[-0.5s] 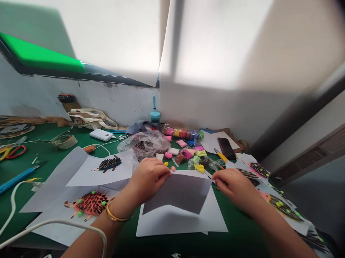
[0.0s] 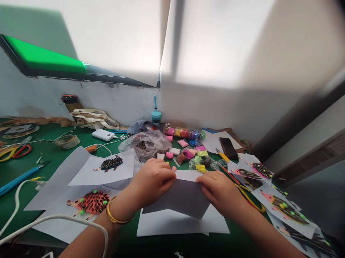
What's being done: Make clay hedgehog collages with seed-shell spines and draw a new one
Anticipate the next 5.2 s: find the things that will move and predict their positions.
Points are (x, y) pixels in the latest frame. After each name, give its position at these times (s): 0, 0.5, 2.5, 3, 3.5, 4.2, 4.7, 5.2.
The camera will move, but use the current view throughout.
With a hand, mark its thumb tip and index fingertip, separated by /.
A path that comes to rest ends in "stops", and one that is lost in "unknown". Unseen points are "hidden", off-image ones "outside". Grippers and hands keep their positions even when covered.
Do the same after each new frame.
white paper sheet: (182, 194) (187, 191) (176, 166) (175, 162) (159, 147) stops
large scissors with red and yellow handles: (237, 186) (237, 186) hidden (232, 196) (211, 202) stops
left hand: (173, 178)/(173, 183) (174, 175)/(174, 180) (172, 172)/(174, 167) (170, 168)/(171, 163) (156, 154)/(157, 149) (157, 156)/(158, 152) stops

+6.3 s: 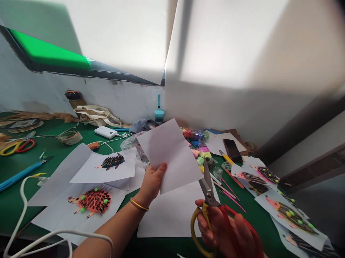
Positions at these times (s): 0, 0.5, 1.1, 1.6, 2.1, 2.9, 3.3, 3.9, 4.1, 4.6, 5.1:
white paper sheet: (170, 156) (168, 156) (167, 157) (166, 159) (172, 164) (171, 164) (172, 166) (176, 169) stops
left hand: (165, 163)/(166, 158) (164, 164)/(165, 159) (163, 166)/(163, 160) (162, 168)/(162, 162) (168, 171)/(169, 168) (166, 172)/(168, 168) (167, 174)/(170, 169) (171, 175)/(173, 170) (170, 175)/(172, 171) (169, 175)/(172, 171) (164, 173)/(170, 165)
right hand: (238, 212)/(199, 203) (237, 212)/(202, 207) (236, 209)/(203, 209) (235, 212)/(204, 213) (234, 205)/(201, 205) (232, 209)/(202, 208) (234, 208)/(199, 206) (230, 203)/(205, 209) (230, 205)/(203, 207) (234, 211)/(203, 208) (239, 219)/(206, 214)

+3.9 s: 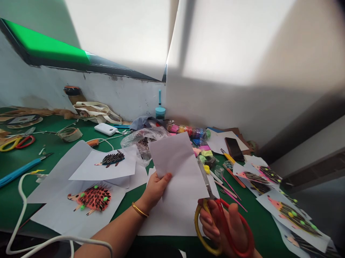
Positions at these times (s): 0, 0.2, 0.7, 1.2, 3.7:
white paper sheet: (177, 167) (177, 167) (177, 167) (178, 168) (186, 187)
right hand: (234, 203)/(207, 209) (233, 205)/(205, 207) (237, 212)/(204, 208) (243, 220)/(207, 214) unknown

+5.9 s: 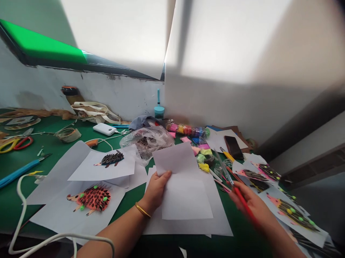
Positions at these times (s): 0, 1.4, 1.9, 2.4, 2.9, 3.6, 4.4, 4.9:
white paper sheet: (182, 181) (197, 182) (204, 182) (187, 169) (186, 161) (188, 180) (185, 181) (185, 181)
white paper half-sheet: hidden (169, 189) (175, 201) (177, 202) stops
left hand: (172, 172)/(174, 168) (170, 170)/(173, 174) (162, 185)/(156, 169) (177, 169)/(178, 165) (177, 172)/(179, 168) (178, 176)/(180, 170) (177, 174)/(176, 172) (177, 174)/(176, 172)

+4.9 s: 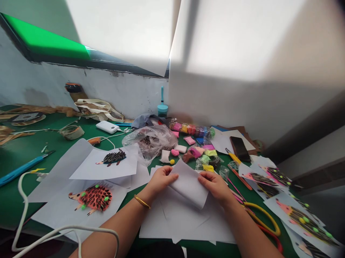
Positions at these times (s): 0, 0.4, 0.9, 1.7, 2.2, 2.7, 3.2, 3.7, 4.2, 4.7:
white paper sheet: (189, 183) (189, 184) (189, 184) (189, 183) (189, 183) (189, 187) (190, 178) (191, 175) (190, 178) (188, 182)
left hand: (181, 175)/(179, 173) (181, 175)/(179, 174) (180, 175)/(179, 174) (180, 174)/(179, 174) (180, 174)/(179, 174) (181, 177)/(179, 176) (185, 179)/(185, 170) (182, 173)/(181, 178) (179, 170)/(178, 178) (174, 165)/(173, 170)
right hand: (198, 178)/(196, 179) (197, 178)/(196, 180) (197, 177)/(196, 179) (198, 177)/(196, 179) (198, 177)/(196, 179) (197, 181)/(196, 183) (197, 175)/(195, 177) (198, 174)/(195, 173) (195, 176)/(194, 179) (194, 179)/(192, 181)

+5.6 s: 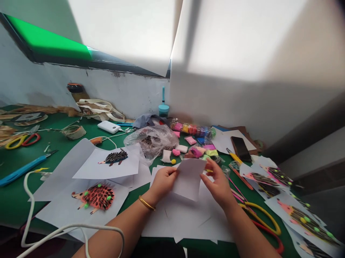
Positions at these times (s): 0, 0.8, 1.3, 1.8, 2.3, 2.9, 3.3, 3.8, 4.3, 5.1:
white paper sheet: (188, 179) (200, 189) (195, 192) (189, 189) (199, 199) (178, 171) (178, 166) (170, 156) (168, 156) (176, 160)
large scissors with red and yellow handles: (245, 206) (245, 206) (245, 206) (245, 206) (245, 206) (244, 209) (246, 208) (224, 217) (220, 223) (218, 214)
left hand: (181, 172)/(184, 175) (176, 168)/(179, 168) (191, 183)/(194, 184) (181, 176)/(183, 179) (178, 170)/(179, 170) (179, 168)/(177, 162) (175, 166)/(173, 159) (168, 158)/(167, 153) (167, 158)/(167, 153) (172, 162)/(172, 155)
right hand: (202, 174)/(204, 160) (210, 177)/(205, 177) (200, 185)/(196, 185) (217, 182)/(213, 182) (213, 188)/(208, 189) (257, 218)/(241, 200) (257, 221)/(243, 197) (228, 224)/(207, 209) (224, 224)/(203, 214) (221, 210)/(199, 206)

